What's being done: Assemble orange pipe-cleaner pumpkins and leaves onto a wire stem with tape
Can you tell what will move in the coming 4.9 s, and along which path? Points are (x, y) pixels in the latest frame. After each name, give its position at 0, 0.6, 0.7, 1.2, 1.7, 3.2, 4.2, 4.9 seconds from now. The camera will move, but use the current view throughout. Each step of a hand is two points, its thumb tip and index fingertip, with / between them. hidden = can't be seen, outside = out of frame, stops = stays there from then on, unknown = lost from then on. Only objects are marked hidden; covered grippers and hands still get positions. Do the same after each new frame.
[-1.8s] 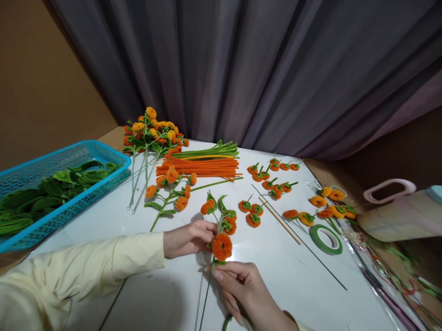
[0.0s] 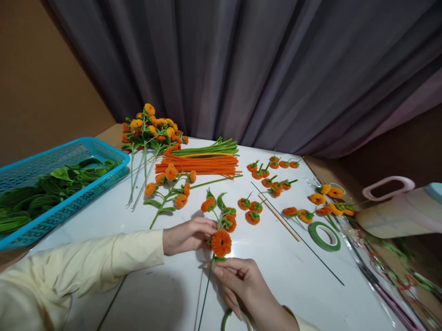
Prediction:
wire stem with orange pumpkins and leaves: (216, 243) (219, 242) (219, 243) (217, 244) (218, 243) (220, 241) (226, 248) (229, 239)
light green floral tape roll: (236, 323) (236, 323) (236, 323) (236, 323) (236, 323) (236, 323) outside (245, 330)
left hand: (219, 233)/(217, 235) (218, 250)/(221, 241) (217, 248)/(221, 243) (217, 245)/(222, 245) (216, 243)/(223, 245) (217, 232)/(222, 237) (236, 216)/(245, 221) (231, 186)/(232, 189)
right hand: (214, 265)/(212, 283) (217, 263)/(209, 275) (217, 264)/(208, 274) (216, 264)/(211, 275) (217, 264)/(212, 277) (220, 264)/(214, 272) (226, 276)/(220, 284) (230, 267)/(220, 272)

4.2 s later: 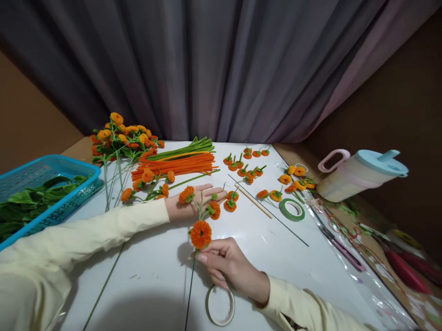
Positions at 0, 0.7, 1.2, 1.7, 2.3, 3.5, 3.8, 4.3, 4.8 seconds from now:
wire stem with orange pumpkins and leaves: (199, 234) (203, 226) (203, 223) (200, 225) (198, 228) (200, 229) (196, 231) (194, 245) (194, 246)
light green floral tape roll: (220, 304) (221, 299) (220, 293) (219, 293) (219, 293) (218, 292) (218, 293) (216, 298) (217, 299)
left hand: (211, 206)/(219, 209) (206, 180)/(208, 183) (174, 220)/(173, 221) (195, 235)/(198, 239) (202, 235)/(193, 237) (204, 242)/(201, 242) (202, 247)/(194, 246) (200, 262)/(189, 262) (183, 245)/(193, 234)
right hand: (198, 256)/(196, 266) (203, 249)/(197, 257) (202, 243)/(199, 250) (200, 247)/(196, 253) (197, 251)/(189, 257) (197, 248)/(197, 258) (197, 252)/(195, 261) (196, 268)/(185, 275) (197, 264)/(187, 275)

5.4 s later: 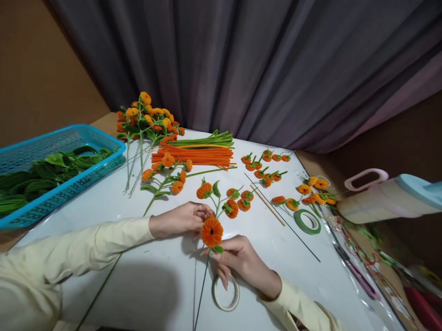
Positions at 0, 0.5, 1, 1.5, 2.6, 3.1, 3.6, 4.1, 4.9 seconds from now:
light green floral tape roll: (225, 291) (227, 291) (230, 290) (229, 293) (226, 301) (227, 299) (229, 298) (231, 298) (232, 301)
orange pipe-cleaner pumpkin: hidden (218, 225) hidden hidden hidden hidden hidden (202, 224) (208, 208)
left hand: (213, 230)/(214, 220) (216, 238)/(214, 225) (208, 248)/(223, 232) (214, 250)/(209, 248) (217, 241)/(218, 231) (217, 237)/(211, 234) (220, 242)/(210, 230) (207, 245)/(214, 227) (225, 226)/(223, 227)
right hand: (212, 254)/(200, 259) (210, 252)/(199, 264) (208, 256)/(199, 264) (209, 258)/(204, 264) (210, 250)/(208, 261) (208, 253)/(205, 265) (209, 252)/(204, 267) (210, 254)/(203, 267) (208, 262)/(204, 272)

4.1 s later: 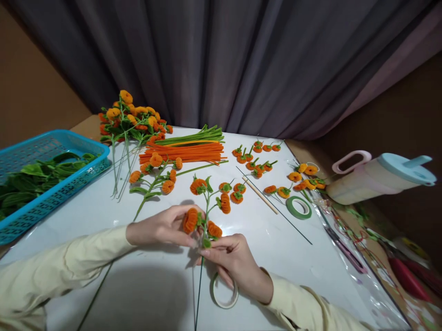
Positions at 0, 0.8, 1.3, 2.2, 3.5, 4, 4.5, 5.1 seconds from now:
light green floral tape roll: (224, 289) (225, 292) (226, 286) (224, 285) (221, 277) (220, 282) (217, 287) (214, 294)
orange pipe-cleaner pumpkin: (191, 221) (197, 204) (204, 216) (203, 214) (208, 217) (206, 216) (202, 216) (202, 217)
left hand: (196, 241)/(204, 222) (214, 220)/(214, 222) (208, 244)/(205, 242) (205, 237)/(200, 241) (209, 246)/(204, 246) (208, 241)/(201, 243) (207, 238)/(200, 242) (210, 239)/(206, 248)
right hand: (201, 250)/(196, 262) (199, 257)/(196, 267) (201, 254)/(197, 263) (209, 254)/(205, 232) (211, 239)/(217, 226) (204, 261)/(215, 282) (208, 256)/(206, 267) (206, 251)/(201, 267)

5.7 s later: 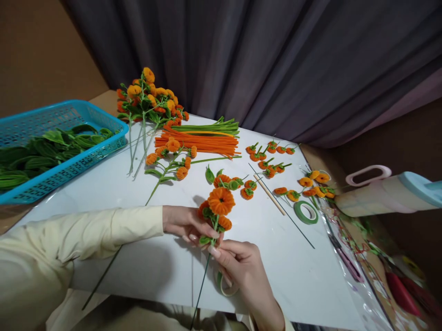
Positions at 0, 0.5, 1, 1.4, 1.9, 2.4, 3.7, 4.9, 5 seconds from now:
wire stem with orange pumpkins and leaves: (215, 224) (216, 222) (217, 220) (216, 222) (218, 227) (219, 227) (223, 239) (224, 235) (224, 235)
light green floral tape roll: (227, 280) (224, 281) (225, 286) (225, 290) (236, 291) (228, 296) (223, 292) (236, 295) (235, 297)
orange pipe-cleaner pumpkin: (206, 210) (207, 208) (209, 207) (208, 209) (205, 211) hidden (222, 242) (237, 235) (232, 234)
left hand: (217, 236)/(215, 242) (221, 238)/(216, 245) (223, 235)/(209, 244) (224, 239)/(211, 246) (222, 247)/(212, 245) (219, 246)/(219, 239) (218, 245)/(210, 237) (226, 256)/(217, 261) (226, 257)/(218, 263)
right hand: (211, 246)/(210, 268) (214, 243)/(204, 247) (218, 252)/(208, 244) (219, 247)/(207, 255) (215, 246)/(204, 254) (219, 254)/(206, 267) (215, 258)/(203, 276) (216, 255)/(204, 264) (215, 257)/(204, 268)

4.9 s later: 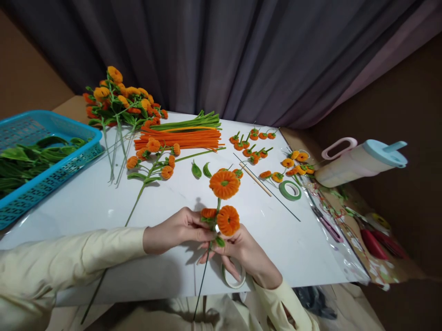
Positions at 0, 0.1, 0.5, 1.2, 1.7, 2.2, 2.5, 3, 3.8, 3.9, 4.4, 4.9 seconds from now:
wire stem with orange pumpkins and leaves: (216, 223) (215, 223) (217, 220) (215, 219) (215, 218) (214, 212) (215, 192) (215, 184) (214, 186) (216, 186) (218, 184) (219, 185)
light green floral tape roll: (233, 274) (232, 276) hidden hidden hidden hidden (233, 256) (233, 236) (232, 231) stops
orange pipe-cleaner pumpkin: (228, 221) (223, 221) (218, 213) (208, 204) (204, 202) (206, 198) (206, 180) (209, 176) stops
left hand: (219, 242)/(212, 248) (219, 242)/(213, 249) (218, 232)/(223, 239) (212, 234)/(217, 232) (216, 231)/(218, 238) (217, 224)/(215, 230) (221, 201)/(215, 208) (219, 191)/(212, 202) (218, 190)/(217, 199) (218, 190)/(219, 197) (210, 187)/(215, 192) (216, 193)/(219, 200)
right hand: (211, 243)/(201, 254) (210, 244)/(201, 257) (210, 241)/(203, 258) (215, 238)/(207, 256) (213, 239)/(204, 253) (212, 235)/(205, 250) (211, 210)/(210, 226) (215, 199)/(214, 211) (217, 199)/(213, 210) (217, 199)/(212, 209) (222, 196)/(217, 205) (223, 196)/(216, 204)

